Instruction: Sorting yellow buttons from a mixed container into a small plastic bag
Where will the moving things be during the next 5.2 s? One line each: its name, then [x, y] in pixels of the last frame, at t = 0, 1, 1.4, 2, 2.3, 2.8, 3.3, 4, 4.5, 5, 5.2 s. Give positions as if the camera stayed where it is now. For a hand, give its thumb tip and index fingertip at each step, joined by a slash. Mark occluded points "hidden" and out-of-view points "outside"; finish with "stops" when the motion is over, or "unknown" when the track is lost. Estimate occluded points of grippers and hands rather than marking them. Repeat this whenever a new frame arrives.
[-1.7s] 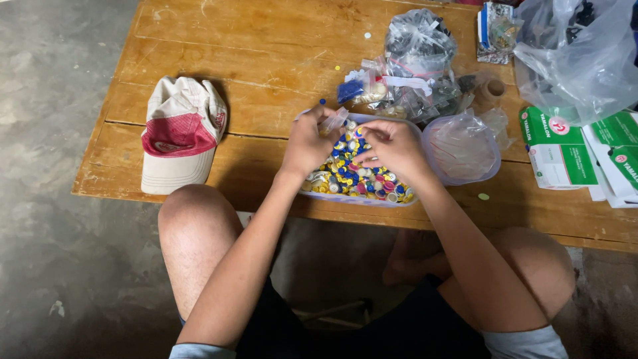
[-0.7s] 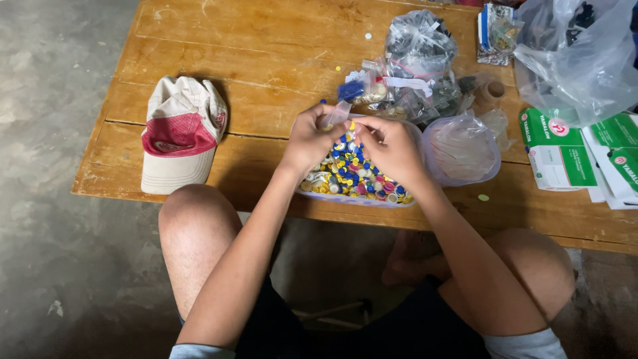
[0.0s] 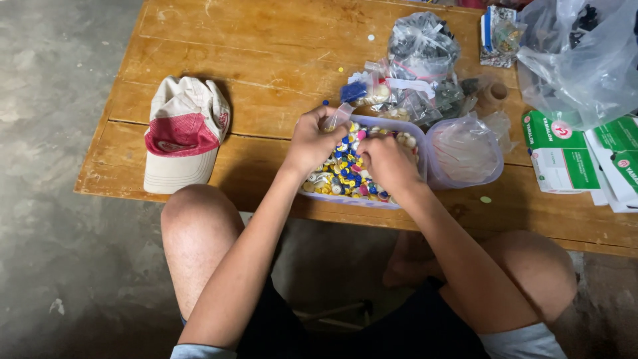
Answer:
left hand: [349, 125]/[345, 116] [351, 128]/[350, 116] [351, 129]/[350, 118] [348, 129]/[352, 127] [342, 134]/[349, 131] [348, 135]/[358, 134] [350, 129]/[355, 128] [347, 120]/[351, 122] stops
right hand: [364, 156]/[360, 161] [359, 156]/[359, 153] [365, 157]/[360, 156] [351, 166]/[351, 161] [353, 157]/[347, 155] [360, 137]/[359, 130] [356, 133]/[358, 125] [368, 157]/[372, 159] [358, 161]/[355, 159] [356, 148]/[351, 148] [359, 140]/[356, 135]

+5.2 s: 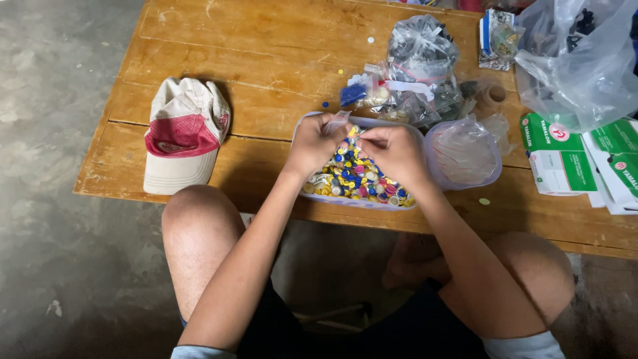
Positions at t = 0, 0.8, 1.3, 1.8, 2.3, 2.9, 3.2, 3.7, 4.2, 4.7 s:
yellow buttons: hidden hidden [359, 134] [360, 131] [372, 114] [361, 126] hidden hidden hidden hidden
left hand: [344, 128]/[350, 124] [348, 130]/[353, 127] [358, 132]/[361, 126] [361, 128]/[355, 118] [367, 125]/[362, 119] [374, 139]/[366, 143] [377, 135]/[367, 142] [313, 82]/[340, 99] [326, 90]/[336, 94] [335, 93]/[343, 104]
right hand: [359, 141]/[357, 136] [363, 141]/[358, 138] [361, 137]/[354, 126] [363, 139]/[359, 125] [374, 125]/[370, 114] [368, 127]/[362, 117] [370, 130]/[355, 118] [361, 168]/[358, 162] [372, 158]/[367, 162] [355, 166]/[354, 157]

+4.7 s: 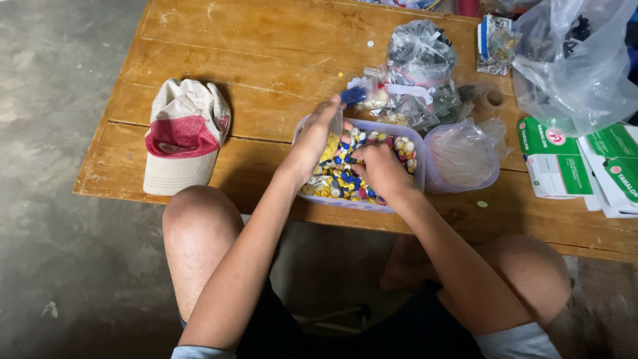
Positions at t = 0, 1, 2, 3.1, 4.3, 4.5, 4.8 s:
small clear zip bag of yellow buttons: [332, 136] [330, 127] [337, 132] [348, 141] [323, 122] [320, 119] [315, 111]
left hand: [335, 96]/[343, 107] [351, 136]/[345, 122] [356, 140]/[357, 130] [372, 154]/[359, 145] [342, 108]/[323, 109] [342, 104]/[334, 108] [333, 100]/[314, 103]
right hand: [355, 168]/[353, 160] [357, 143]/[358, 129] [360, 132]/[366, 119] [371, 139]/[356, 123] [346, 173]/[340, 166] [362, 169]/[361, 165] [342, 166]/[339, 164]

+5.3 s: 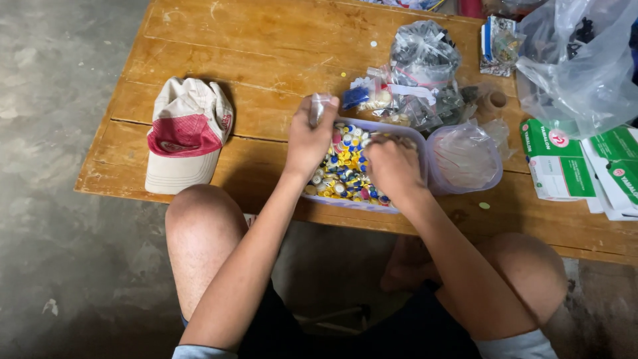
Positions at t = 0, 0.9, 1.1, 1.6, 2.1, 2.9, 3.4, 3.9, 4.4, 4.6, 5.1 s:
small clear zip bag of yellow buttons: [320, 112] [331, 114] [333, 116] [340, 123] [342, 126] [343, 126] [343, 127] [350, 136] stops
yellow buttons: hidden hidden hidden [362, 138] [370, 125] [367, 128] [370, 129] [373, 124] [361, 133] stops
left hand: [336, 98]/[333, 100] [345, 103]/[339, 102] [350, 107]/[341, 103] [360, 134]/[353, 116] [366, 136]/[359, 112] [360, 138]/[357, 111] [360, 139]/[359, 111] [360, 151]/[361, 129] [362, 153]/[359, 129] [362, 152]/[361, 129] [367, 155]/[362, 131]
right hand: [370, 166]/[370, 165] [342, 168]/[341, 161] [343, 167]/[342, 166] [358, 145]/[359, 137] [366, 131]/[368, 123] [364, 131]/[364, 123] [360, 135]/[363, 125] [370, 130]/[371, 121] [370, 137]/[358, 133] [371, 133]/[359, 127] [370, 133]/[356, 122]

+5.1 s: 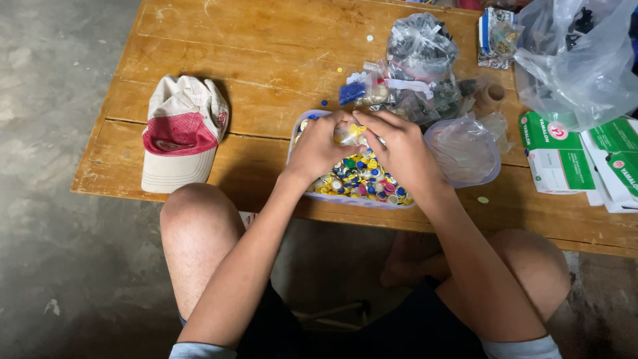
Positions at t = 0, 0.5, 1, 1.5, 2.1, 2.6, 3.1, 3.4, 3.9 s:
small clear zip bag of yellow buttons: [347, 135] [347, 135] [346, 130] [354, 132] [335, 111] [336, 109] [341, 116] stops
left hand: [362, 150]/[357, 126] [366, 150]/[358, 125] [367, 136]/[355, 128] [373, 124]/[375, 116] [344, 112]/[333, 95] [349, 113]/[339, 107] [364, 130]/[350, 113] stops
right hand: [365, 127]/[351, 117] [363, 129]/[352, 114] [381, 128]/[361, 130] [370, 126]/[374, 121] [378, 154]/[373, 160] [375, 166]/[370, 168] [364, 140]/[364, 133] [362, 136]/[361, 129] [363, 129]/[363, 121]

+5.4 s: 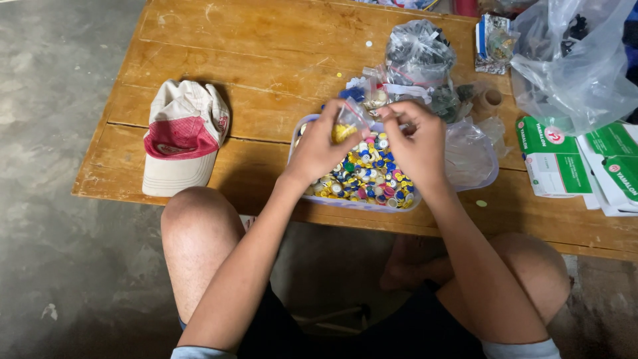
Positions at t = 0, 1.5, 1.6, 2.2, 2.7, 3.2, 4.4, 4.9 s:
small clear zip bag of yellow buttons: [350, 122] [325, 111] [325, 110] [329, 110] [334, 112] [337, 114] [338, 116] [342, 121]
left hand: [370, 131]/[358, 110] [331, 99]/[329, 102] [333, 100]/[329, 103] [339, 105]/[334, 107] [344, 112]/[337, 116] [345, 115]/[339, 122] [352, 118]/[341, 123] [358, 128]/[345, 128]
right hand: [387, 113]/[379, 111] [360, 163]/[353, 157] [360, 162]/[354, 152] [351, 157]/[352, 148] [357, 143]/[353, 138] [364, 148]/[358, 146] [355, 164]/[351, 159] [355, 148]/[354, 147]

